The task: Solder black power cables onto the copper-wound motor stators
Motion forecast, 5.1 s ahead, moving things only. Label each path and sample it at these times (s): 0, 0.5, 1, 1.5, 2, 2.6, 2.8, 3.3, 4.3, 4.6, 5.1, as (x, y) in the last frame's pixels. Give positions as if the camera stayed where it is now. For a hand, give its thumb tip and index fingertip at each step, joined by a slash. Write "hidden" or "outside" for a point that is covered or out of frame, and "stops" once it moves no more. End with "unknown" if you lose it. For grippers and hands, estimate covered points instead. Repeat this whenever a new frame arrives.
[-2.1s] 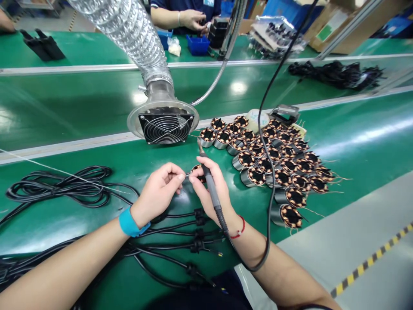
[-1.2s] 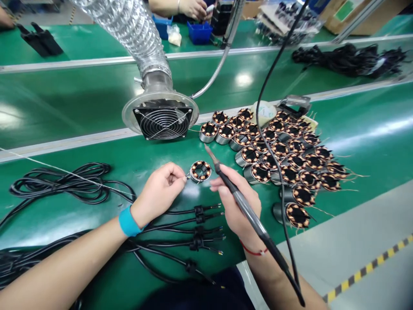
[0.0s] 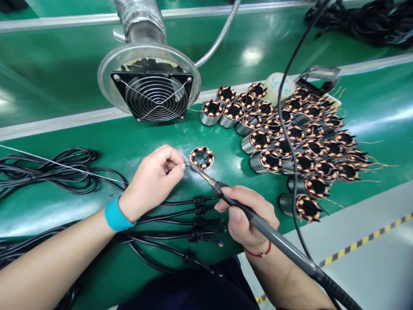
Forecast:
soldering iron: (263, 227) (240, 216) (216, 184) (216, 187) (223, 186) (217, 186) (247, 217) (256, 237) (234, 211) (208, 183) (216, 179)
thin silver solder wire: (77, 170) (74, 170) (66, 167) (68, 148) (62, 157) (67, 161) (68, 163) (76, 166) (73, 167) (63, 164) (59, 169)
left hand: (181, 166)/(182, 169) (181, 166)/(182, 169) (185, 167)/(183, 169) (187, 169)/(194, 172) (180, 171)/(182, 175) (178, 171)/(178, 174) (180, 173)/(179, 177) (180, 172)/(179, 176) (180, 173)/(180, 175) (178, 173)/(179, 176) (183, 173)/(182, 164)
right hand: (229, 207)/(223, 189) (211, 191)/(205, 163) (200, 171)/(196, 149) (197, 173)/(195, 149) (205, 173)/(197, 153) (201, 174)/(196, 152) (219, 195)/(221, 173) (221, 214)/(221, 203) (207, 187)/(196, 166) (197, 170)/(185, 153) (202, 170)/(193, 146)

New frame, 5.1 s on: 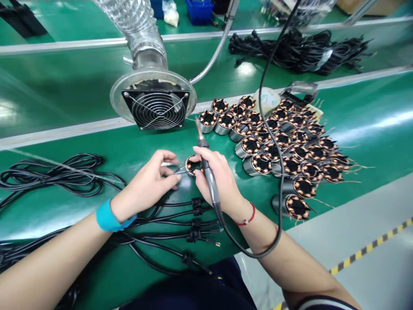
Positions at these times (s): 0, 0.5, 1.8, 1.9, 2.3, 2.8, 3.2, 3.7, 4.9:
soldering iron: (210, 179) (200, 187) (222, 186) (219, 186) (206, 185) (208, 143) (207, 163) (197, 182) (204, 179)
copper-wound motor stator: (194, 165) (190, 175) (118, 134) stops
copper-wound motor stator: (206, 121) (206, 121) (206, 121) (206, 121) (206, 121) (206, 120) (200, 153) (186, 175) (193, 173)
black power cable: (58, 175) (58, 175) (34, 179) (54, 177) stops
thin silver solder wire: (74, 171) (62, 181) outside outside (50, 170) (46, 143) (40, 151) (39, 153) (63, 157)
left hand: (182, 175)/(180, 167) (177, 169)/(173, 176) (73, 111)/(89, 104) (100, 124)/(111, 115) (177, 174)/(175, 172) (170, 170)/(170, 177) (167, 163)/(170, 159) (177, 163)/(175, 173) (179, 185)/(177, 190)
right hand: (198, 172)/(190, 151) (188, 184)/(181, 161) (204, 168)/(199, 149) (203, 169)/(197, 151) (185, 183)/(188, 158) (206, 142)/(202, 124) (200, 160)/(195, 147) (184, 187)/(179, 160) (186, 184)/(191, 154)

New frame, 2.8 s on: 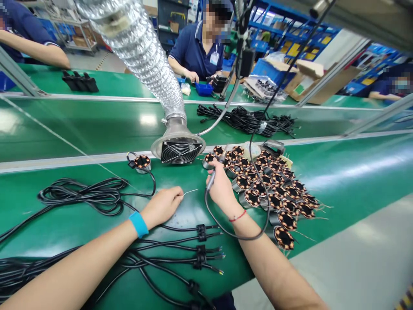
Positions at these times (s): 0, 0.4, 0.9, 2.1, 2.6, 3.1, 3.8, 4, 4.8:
soldering iron: (212, 178) (212, 194) (204, 209) (209, 208) (222, 201) (239, 201) (229, 211) (230, 212) (238, 215)
copper-wound motor stator: (210, 161) (204, 185) (194, 203) (200, 202) (204, 195) stops
black power cable: hidden hidden hidden (168, 225) (150, 221) (157, 207) (158, 210) (158, 210) (161, 222)
thin silver solder wire: (103, 168) (93, 173) (104, 175) (118, 179) (106, 195) (122, 190) (125, 189) (125, 186) (119, 175)
left hand: (183, 197)/(182, 203) (181, 191)/(182, 189) (191, 192)/(187, 200) (191, 210)/(187, 215) (192, 233)/(192, 231) (195, 211)/(188, 215) (200, 203)/(196, 220) (204, 207)/(199, 224) (189, 186)/(186, 192)
right hand: (211, 178)/(208, 164) (206, 191)/(203, 180) (192, 213)/(192, 190) (194, 210)/(200, 185) (207, 199)/(215, 179) (220, 198)/(230, 180) (211, 209)/(219, 187) (211, 209)/(219, 190) (219, 205)/(217, 193)

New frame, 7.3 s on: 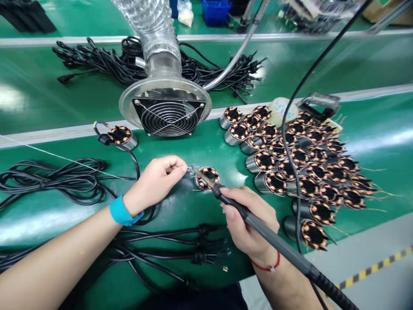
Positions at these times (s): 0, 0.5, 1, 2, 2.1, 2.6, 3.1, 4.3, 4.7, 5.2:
soldering iron: (259, 226) (260, 227) (244, 215) (217, 192) (217, 190) (220, 189) (245, 240) (253, 265) (250, 259) (219, 211)
black power cable: (148, 217) (148, 217) (148, 217) (105, 214) (107, 214) (104, 214) (136, 242) stops
thin silver solder wire: (77, 163) (77, 163) (65, 161) (47, 154) (50, 152) (50, 149) (56, 154) (71, 172) (70, 172) (61, 172)
left hand: (186, 167)/(185, 175) (187, 167)/(185, 175) (187, 168)/(185, 176) (186, 172)/(187, 177) (187, 172)/(188, 178) (187, 177)/(190, 180) (181, 183)/(181, 190) stops
right hand: (224, 205)/(219, 193) (226, 204)/(222, 191) (222, 194)/(226, 170) (197, 176)/(207, 155) (197, 176)/(208, 155) (196, 178)/(209, 154) (219, 214)/(220, 198) (220, 233)/(223, 227) (219, 228)/(223, 218) (204, 191)/(198, 169)

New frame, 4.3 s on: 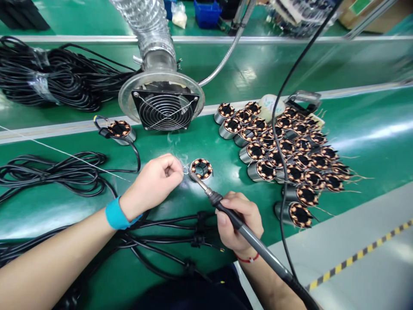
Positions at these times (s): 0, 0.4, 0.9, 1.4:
soldering iron: (247, 233) (244, 229) (216, 192) (219, 191)
black power cable: (141, 222) (141, 222) (141, 222) (77, 210)
thin silver solder wire: (77, 158) (77, 158) (69, 158) outside
left hand: (181, 173)/(179, 178) (181, 173)/(179, 178) (182, 173)/(180, 178) (192, 171)/(193, 176)
right hand: (217, 212)/(220, 205) (216, 208)/(220, 197) (202, 176)/(196, 155) (192, 168)/(200, 144)

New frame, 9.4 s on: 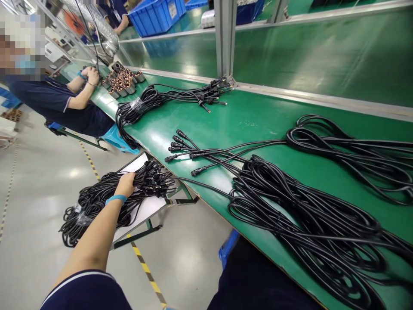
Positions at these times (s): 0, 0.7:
tied bundle of black cables: (116, 196) (126, 202)
left hand: (139, 181)/(137, 177) (122, 163)/(123, 154)

